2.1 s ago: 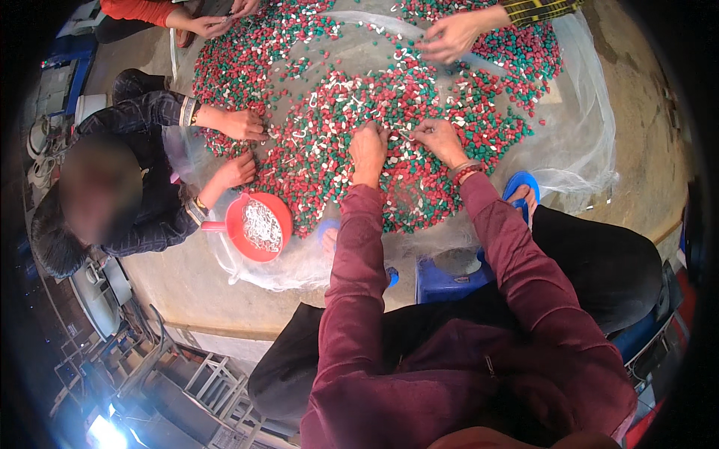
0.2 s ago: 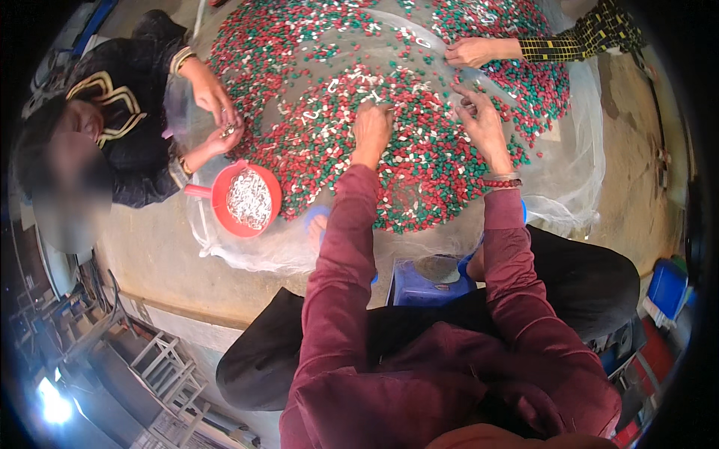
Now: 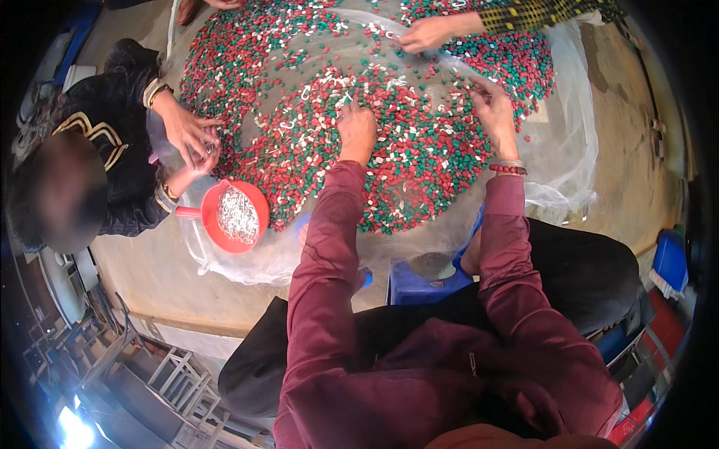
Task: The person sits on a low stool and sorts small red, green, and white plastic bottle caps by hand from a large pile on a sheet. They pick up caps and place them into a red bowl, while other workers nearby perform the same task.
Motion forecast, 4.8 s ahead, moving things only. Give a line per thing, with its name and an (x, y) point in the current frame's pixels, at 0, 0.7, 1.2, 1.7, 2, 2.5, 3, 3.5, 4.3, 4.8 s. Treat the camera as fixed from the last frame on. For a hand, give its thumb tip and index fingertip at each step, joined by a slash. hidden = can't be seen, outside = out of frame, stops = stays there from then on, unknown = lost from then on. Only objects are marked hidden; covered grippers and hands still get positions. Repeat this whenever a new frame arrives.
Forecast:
bunch of white plastic hooks: hidden hidden hidden (321, 149) (334, 153) (355, 159) (296, 162) (350, 155) hidden hidden
left hand: (365, 120)/(366, 110) (361, 147)/(356, 136) (366, 140)/(364, 134) (334, 148)/(328, 141) (329, 151)/(331, 147) (364, 156)/(358, 157) (286, 153)/(295, 161) (349, 132)/(347, 144) (372, 138)/(367, 132) (385, 143)/(385, 142)
right hand: (472, 93)/(471, 77) (445, 111)/(439, 98) (439, 119)/(432, 107) (386, 148)/(377, 138) (371, 163)/(362, 148) (420, 135)/(415, 122) (383, 137)/(373, 126) (432, 119)/(421, 106) (411, 134)/(401, 121) (406, 133)/(397, 123)

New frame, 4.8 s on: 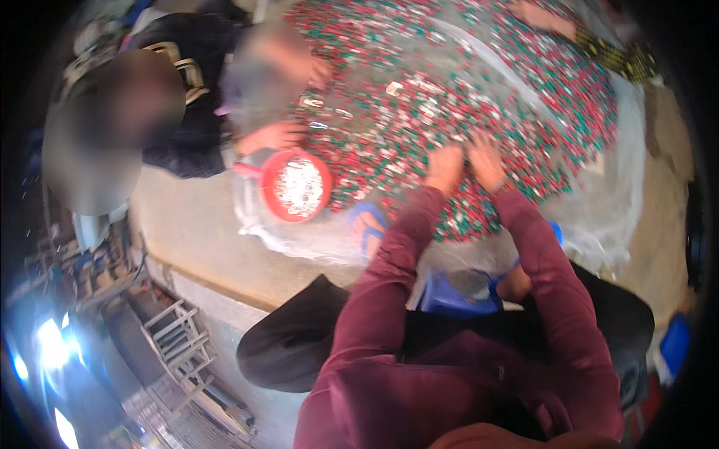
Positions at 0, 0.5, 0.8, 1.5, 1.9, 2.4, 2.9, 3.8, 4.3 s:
bunch of white plastic hooks: hidden (456, 156) (447, 159) (458, 156) (454, 149) (453, 162) (436, 164) (443, 179) (451, 183)
white plastic hook: hidden hidden hidden hidden hidden hidden (449, 160) (451, 147) (453, 184)
left hand: (454, 159)/(454, 159) (454, 153)/(450, 156) (440, 152)/(438, 154) (449, 162)/(449, 128) (455, 149)/(437, 121) (450, 168)/(444, 155) (434, 152)/(429, 152) (438, 162)/(445, 158) (425, 162)/(447, 165)
right hand: (475, 154)/(469, 144) (472, 156)/(473, 151) (459, 158)/(456, 150) (462, 147)/(455, 141) (465, 141)/(457, 132) (464, 152)/(458, 148) (459, 160)/(457, 156) (456, 147)/(455, 143) (460, 183)/(458, 177)

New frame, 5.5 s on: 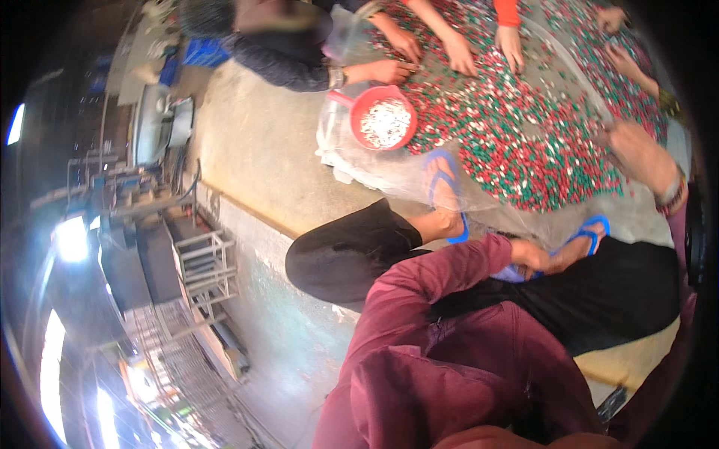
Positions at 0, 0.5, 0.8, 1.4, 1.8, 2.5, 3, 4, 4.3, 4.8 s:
left hand: (544, 257)/(537, 253) (547, 230)/(542, 246) (545, 226)/(539, 234) (556, 231)/(548, 237) (558, 230)/(547, 230) (537, 226)/(533, 229) (512, 280)/(516, 269) (472, 76)/(470, 70) (459, 84)/(455, 82) (470, 99)/(468, 92)
right hand: (613, 153)/(606, 141) (620, 183)/(610, 164) (615, 182)/(605, 165) (610, 179)/(601, 165) (613, 184)/(603, 167) (617, 188)/(607, 170) (617, 194)/(607, 173) (604, 176)/(602, 172) (569, 159)/(563, 156) (510, 100)/(506, 80)

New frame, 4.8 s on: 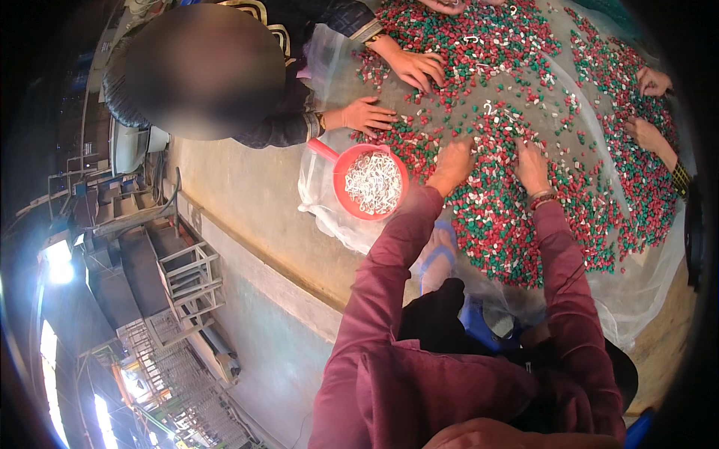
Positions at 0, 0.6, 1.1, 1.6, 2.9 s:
bunch of white plastic hooks: hidden (487, 184) (472, 191) hidden (502, 200)
left hand: (472, 158)/(471, 147) (496, 176)/(500, 176) (474, 173)/(481, 188) (487, 173)/(491, 172) (501, 203)/(502, 201)
right hand: (517, 159)/(517, 136) (534, 187)/(537, 174) (523, 165)/(530, 156) (533, 204)/(533, 197) (504, 208)/(509, 202)

